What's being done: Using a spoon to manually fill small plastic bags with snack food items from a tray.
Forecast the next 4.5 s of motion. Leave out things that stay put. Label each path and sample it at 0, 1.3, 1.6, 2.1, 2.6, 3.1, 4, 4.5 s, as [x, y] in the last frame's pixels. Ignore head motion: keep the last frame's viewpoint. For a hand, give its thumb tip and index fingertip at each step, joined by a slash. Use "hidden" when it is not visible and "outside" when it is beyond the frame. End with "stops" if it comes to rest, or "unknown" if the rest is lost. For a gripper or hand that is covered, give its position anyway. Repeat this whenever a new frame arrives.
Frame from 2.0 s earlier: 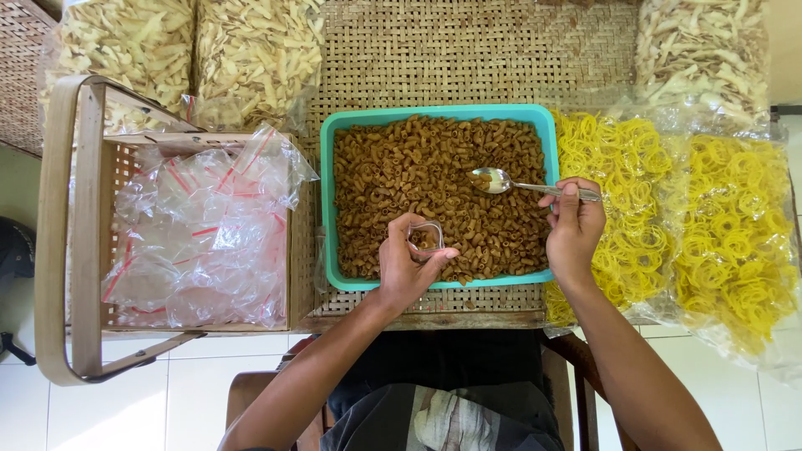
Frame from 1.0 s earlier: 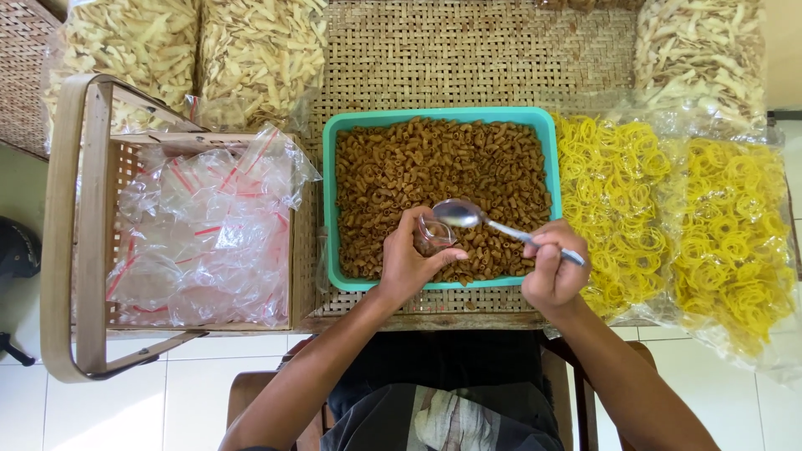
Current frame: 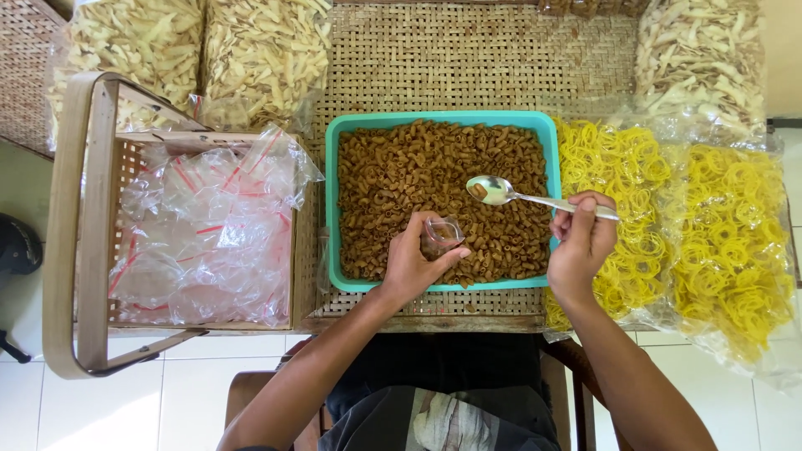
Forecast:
metal spoon: [531, 199] [529, 209] [531, 193] [530, 192] [536, 193] [519, 214] [516, 189] [516, 189]
small clear zip bag: [441, 236] [441, 235] [440, 237] [441, 236] [440, 236] [440, 235] [462, 235] [481, 228]
left hand: [468, 250]/[444, 223] [464, 249]/[441, 219] [466, 250]/[441, 219] [465, 250]/[440, 220] [465, 250]/[440, 220] [464, 249]/[440, 218] [471, 237]/[467, 221] [485, 233]/[486, 214]
right hand: [590, 201]/[567, 204] [586, 213]/[564, 215] [583, 200]/[562, 203] [573, 191]/[555, 194] [591, 192]/[572, 195] [577, 215]/[556, 218] [487, 237]/[479, 222] [508, 221]/[498, 217]

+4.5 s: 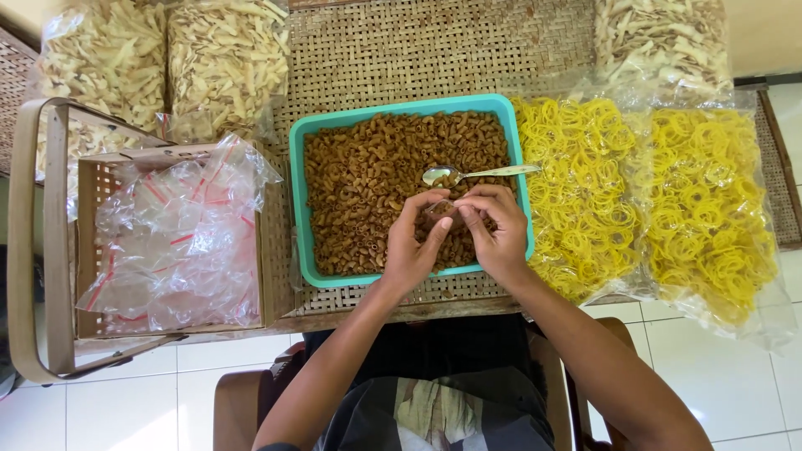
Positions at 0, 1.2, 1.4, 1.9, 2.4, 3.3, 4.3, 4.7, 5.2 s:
small clear zip bag: [440, 213] [443, 218] [446, 218] [455, 199] [456, 22] outside outside stops
left hand: [445, 217]/[444, 198] [446, 205]/[447, 203] [443, 204]/[444, 203] [438, 167]/[446, 177] outside/[447, 1] outside [191, 215]/[175, 220] [169, 237]/[197, 269] [132, 264]/[111, 298]
right hand: [464, 203]/[454, 201] [457, 206]/[452, 205] [459, 204]/[454, 205] [501, 179]/[469, 183] [473, 189]/[456, 188] [467, 196]/[452, 202] [460, 210]/[457, 205] [457, 208]/[454, 203] [452, 213]/[450, 206]

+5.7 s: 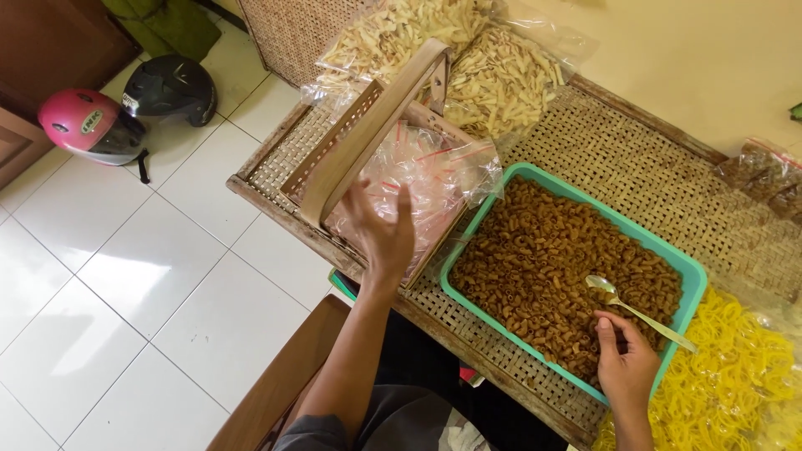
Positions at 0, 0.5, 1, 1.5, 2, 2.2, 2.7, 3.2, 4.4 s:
small clear zip bag: [380, 200] [592, 293] [598, 318] [595, 316] [611, 314] [591, 345] [589, 327] [568, 311] [543, 300]
left hand: [403, 185]/[360, 163] [578, 304]/[595, 281] [576, 307]/[576, 300] [573, 286]/[576, 295] [589, 329]/[605, 297] [588, 349]/[624, 320] [569, 345]/[584, 318] [582, 325]/[571, 307] [561, 325]/[552, 287]
right hand: [602, 322]/[597, 315] [627, 335]/[630, 318] [631, 330]/[622, 323] [625, 327]/[614, 326] [640, 335]/[629, 337] [606, 337]/[603, 344] [612, 341]/[600, 343] [675, 332]/[685, 325] [667, 330]/[642, 321]

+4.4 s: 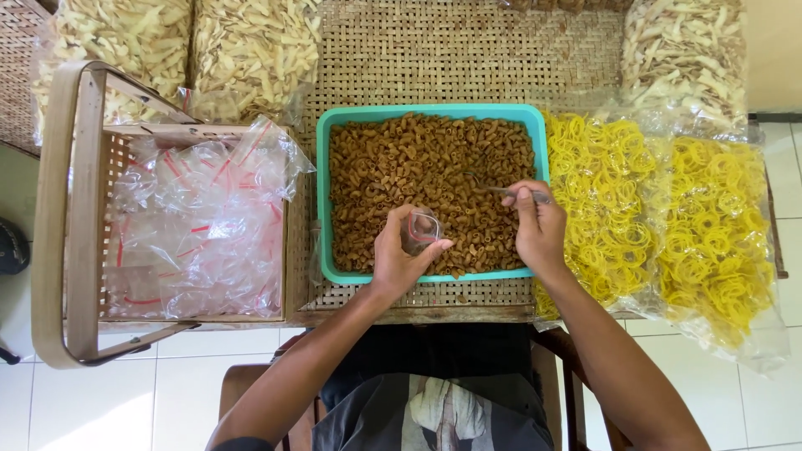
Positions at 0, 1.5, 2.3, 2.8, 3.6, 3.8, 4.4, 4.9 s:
metal spoon: [504, 190] [528, 187] [524, 194] [520, 184] [518, 188] [515, 188] [514, 209] [507, 188]
left hand: [448, 242]/[422, 213] [456, 250]/[435, 216] stops
right hand: [530, 185]/[509, 190] [565, 202]/[545, 201] [576, 198]/[555, 199] [550, 188]/[533, 189] [560, 186]/[541, 189] [555, 184]/[537, 187] [557, 217]/[540, 218] [536, 189]/[521, 189]

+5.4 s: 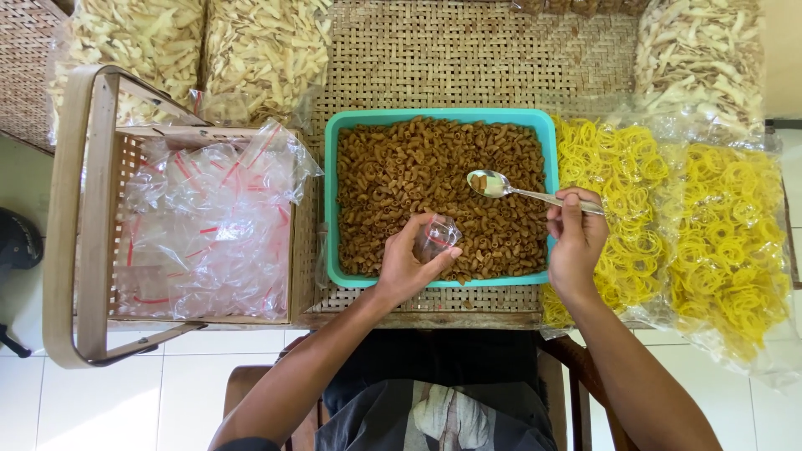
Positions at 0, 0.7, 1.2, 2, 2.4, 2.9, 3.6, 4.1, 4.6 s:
metal spoon: [528, 193] [515, 197] [526, 195] [516, 193] [527, 191] [510, 242] [526, 193] [503, 247] [515, 192]
right hand: [573, 196]/[555, 197] [545, 198]/[526, 195] [572, 198]/[552, 199] [546, 192]/[528, 193] [570, 195]/[551, 196] [562, 253]/[539, 255] [569, 194]/[549, 195] [552, 260]/[535, 263] [550, 194]/[534, 196]

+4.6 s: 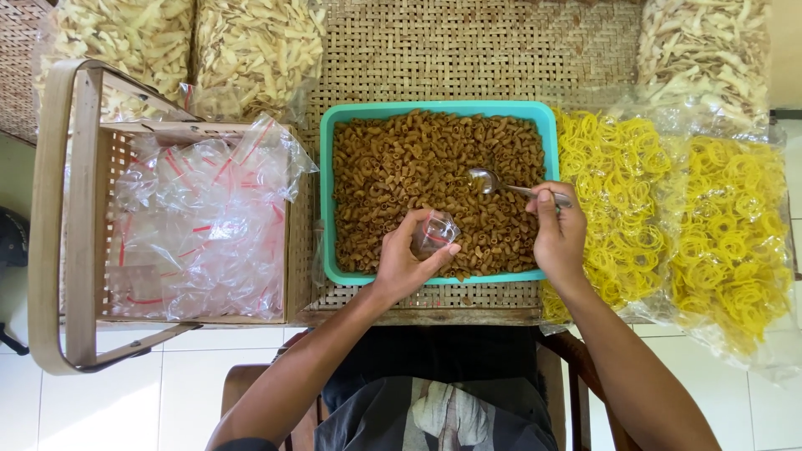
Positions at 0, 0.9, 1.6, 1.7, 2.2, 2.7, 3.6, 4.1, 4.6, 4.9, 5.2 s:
metal spoon: [515, 189] [526, 202] [511, 194] [511, 196] [525, 203] [524, 187] [525, 213] [517, 191] [525, 188] [532, 199] [506, 234]
right hand: [551, 191]/[534, 193] [560, 222]/[542, 222] [548, 192]/[531, 195] [548, 193]/[530, 196] [576, 210]/[558, 211] [552, 192]/[536, 189] [575, 222]/[560, 222] [545, 196]/[529, 193] [568, 191]/[549, 191] [583, 206]/[567, 206] [558, 249]/[537, 246]

